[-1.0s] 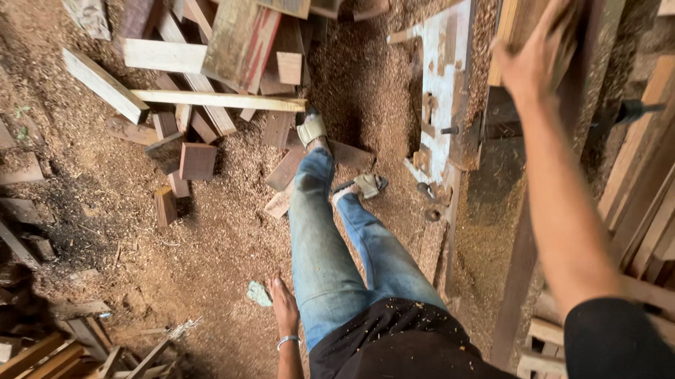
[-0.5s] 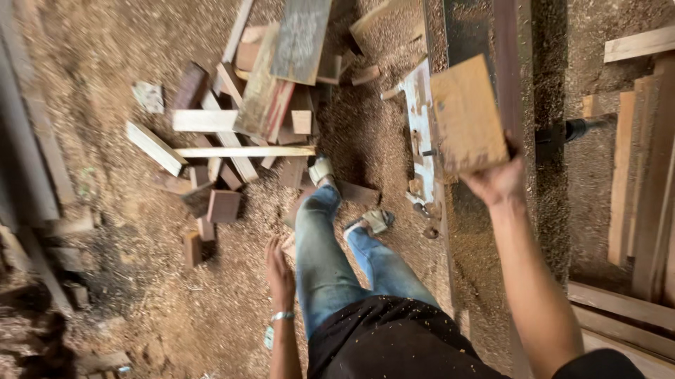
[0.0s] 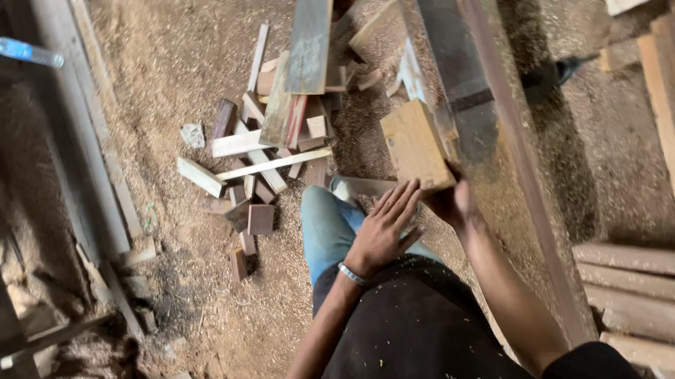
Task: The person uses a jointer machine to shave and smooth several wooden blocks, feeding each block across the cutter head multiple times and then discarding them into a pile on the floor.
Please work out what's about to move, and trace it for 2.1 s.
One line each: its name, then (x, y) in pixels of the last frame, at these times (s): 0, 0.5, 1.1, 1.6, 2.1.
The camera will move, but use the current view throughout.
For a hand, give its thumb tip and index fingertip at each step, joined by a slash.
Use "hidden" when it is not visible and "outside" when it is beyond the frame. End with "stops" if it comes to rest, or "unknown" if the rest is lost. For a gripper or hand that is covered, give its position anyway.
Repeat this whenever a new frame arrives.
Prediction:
yellow-brown wooden block: (418, 147) (473, 166) (462, 139) (452, 108) (449, 60)
left hand: (423, 228)/(419, 190) (309, 272)/(307, 264) (287, 298)/(290, 300) (313, 258)/(311, 259) (309, 248)/(307, 253)
right hand: (449, 159)/(415, 159) (462, 186)/(484, 159) (441, 147)/(458, 124) (439, 105)/(454, 82) (442, 48)/(462, 29)

